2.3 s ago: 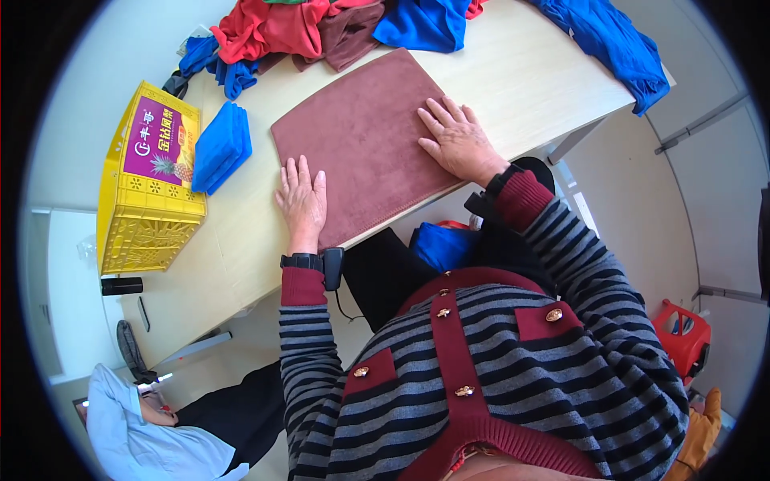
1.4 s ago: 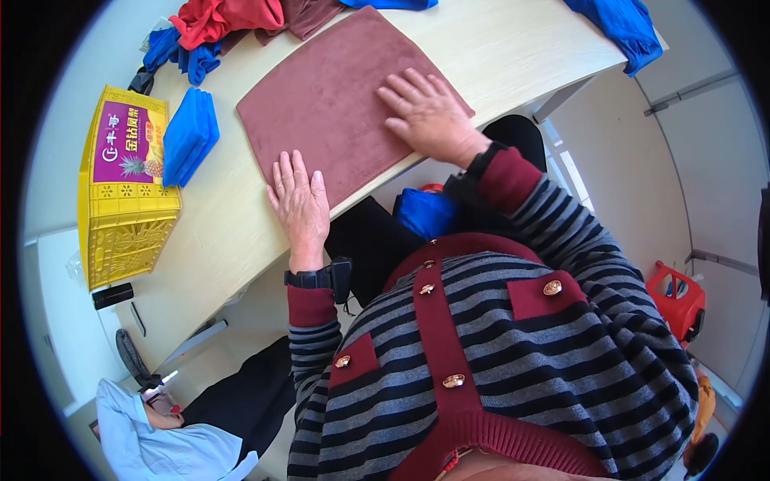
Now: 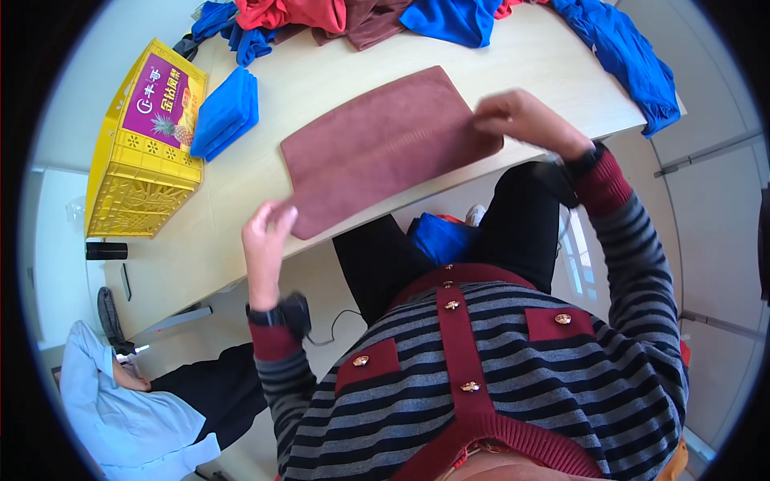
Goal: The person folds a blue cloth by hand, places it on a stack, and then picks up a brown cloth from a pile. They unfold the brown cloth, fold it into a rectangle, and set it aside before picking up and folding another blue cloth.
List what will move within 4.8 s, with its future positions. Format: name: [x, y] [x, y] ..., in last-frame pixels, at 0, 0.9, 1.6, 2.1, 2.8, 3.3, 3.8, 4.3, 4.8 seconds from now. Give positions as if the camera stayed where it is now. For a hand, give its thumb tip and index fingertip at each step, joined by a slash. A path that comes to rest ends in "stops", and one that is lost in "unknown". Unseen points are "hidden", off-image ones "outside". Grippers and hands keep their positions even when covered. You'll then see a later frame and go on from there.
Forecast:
brown cloth: [385, 150] [377, 135] [382, 133] [384, 135] [376, 140] [374, 139] [377, 141] stops
left hand: [294, 211]/[291, 202] [302, 185]/[278, 174] [307, 176]/[283, 160] [319, 143]/[310, 133] [302, 172]/[292, 166] [305, 178]/[300, 187] [306, 177]/[291, 176] [404, 191]/[397, 158] [420, 187]/[417, 155]
right hand: [479, 122]/[475, 120] [463, 109]/[469, 95] [468, 109]/[474, 90] [454, 105]/[459, 84] [448, 95]/[454, 76] [453, 102]/[463, 97] [457, 101]/[461, 99] [458, 101]/[462, 99] [465, 103]/[471, 99]

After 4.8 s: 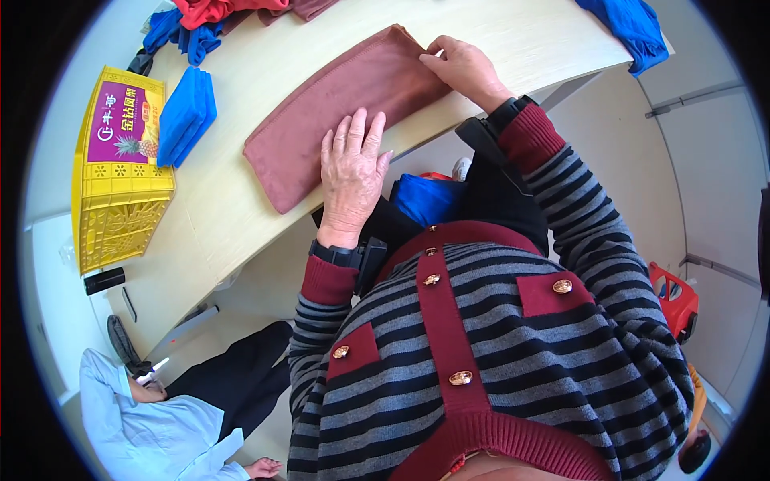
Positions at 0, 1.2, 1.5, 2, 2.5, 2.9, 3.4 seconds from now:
brown cloth: [339, 113] [318, 75] [264, 25] [344, 118] [333, 121] [328, 107] [323, 113]
left hand: [387, 151]/[376, 117] [212, 120]/[211, 118] [135, 92]/[132, 90] [247, 227]/[242, 221] [155, 127]/[153, 117] [210, 101]/[210, 99] [207, 106]/[208, 104]
right hand: [424, 55]/[431, 49] outside outside [479, 107]/[472, 101] outside outside outside

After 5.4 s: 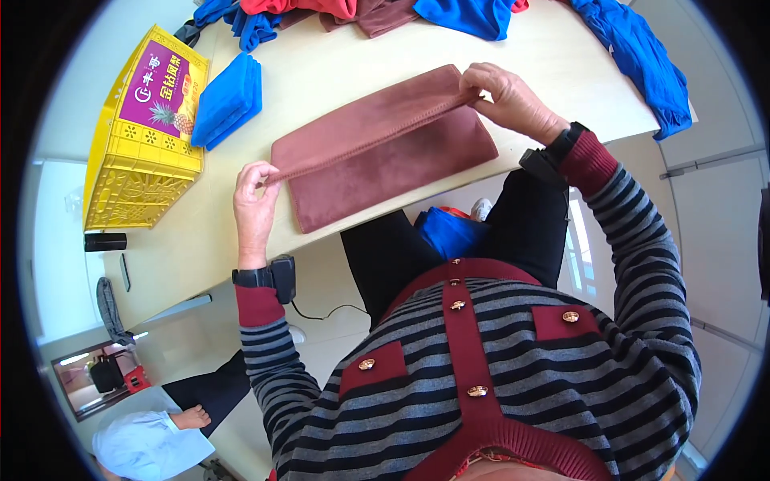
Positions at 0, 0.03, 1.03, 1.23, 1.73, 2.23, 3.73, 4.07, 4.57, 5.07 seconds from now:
brown cloth: [380, 144] [382, 147] [390, 147] [389, 143] [389, 146] [384, 140] [363, 133] [368, 126] [350, 130] [350, 130]
left hand: [277, 178]/[274, 173] [279, 180]/[276, 177] [330, 149]/[335, 130] [353, 146]/[348, 118] [316, 153]/[293, 136] [356, 196]/[352, 170] [334, 132]/[333, 100] [350, 159]/[337, 131] [304, 171]/[289, 154] unknown
right hand: [470, 96]/[464, 90] [473, 100]/[466, 94] [367, 136]/[370, 108] [365, 137]/[366, 102] [438, 97]/[446, 69] [425, 105]/[424, 78] [388, 172]/[401, 142] [365, 153]/[360, 122] [402, 105]/[394, 79] unknown

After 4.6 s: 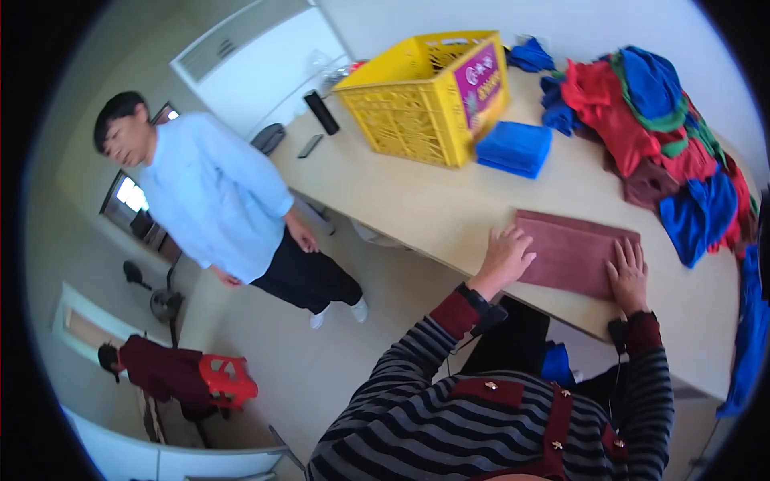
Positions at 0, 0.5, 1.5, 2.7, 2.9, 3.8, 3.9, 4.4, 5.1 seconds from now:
left hand: [533, 248]/[533, 229] outside unknown

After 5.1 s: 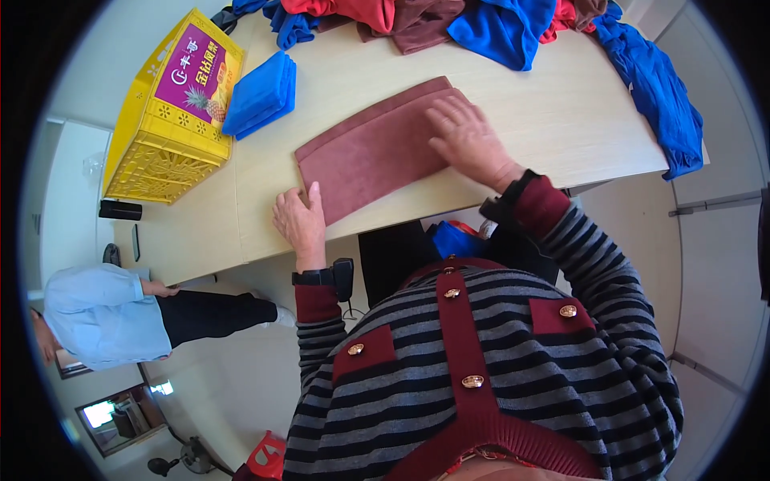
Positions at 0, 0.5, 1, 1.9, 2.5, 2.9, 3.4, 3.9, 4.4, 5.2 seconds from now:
brown cloth: [387, 147] [390, 146] [398, 143] [418, 132] [419, 135] [417, 138] [413, 138] [401, 140] stops
left hand: [315, 186]/[295, 184] [315, 171]/[318, 166] [333, 122]/[336, 115] [442, 112]/[424, 114] [405, 155]/[395, 132] [409, 158]/[398, 129] [375, 138]/[357, 116] [402, 191]/[394, 153] [404, 192]/[397, 160] [417, 186]/[404, 162]
right hand: [432, 142]/[435, 108] [391, 195]/[396, 140] [378, 205]/[380, 157] [396, 226]/[391, 195] [404, 228]/[399, 188] [396, 145]/[401, 114] unknown

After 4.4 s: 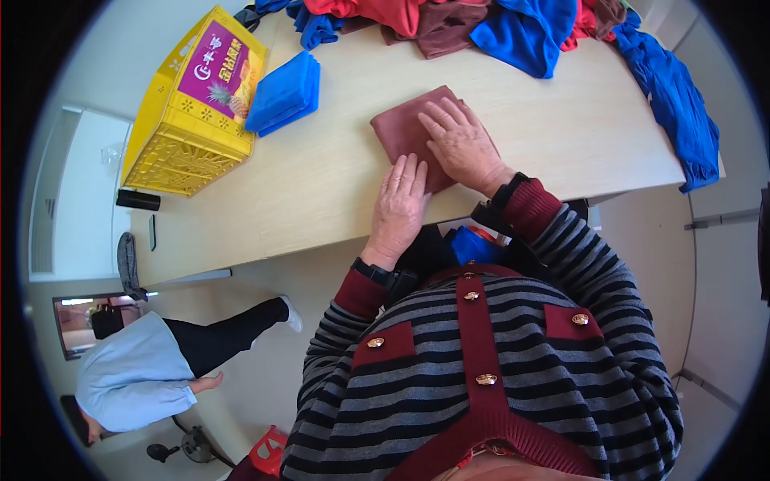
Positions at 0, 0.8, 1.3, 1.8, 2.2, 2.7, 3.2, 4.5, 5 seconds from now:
left hand: [430, 196]/[424, 164] [443, 190]/[431, 166] [449, 190]/[434, 165] [446, 202]/[433, 173] [421, 156]/[411, 134] [435, 166]/[413, 132] [429, 153]/[409, 124] [441, 174]/[419, 145] [418, 171]/[404, 142]
right hand: [435, 143]/[429, 112] [436, 144]/[429, 113] [437, 143]/[429, 112] [434, 145]/[426, 115] [424, 147]/[419, 115] [434, 147]/[436, 114] [430, 131]/[431, 100] [435, 155]/[424, 129] [448, 128]/[444, 101]

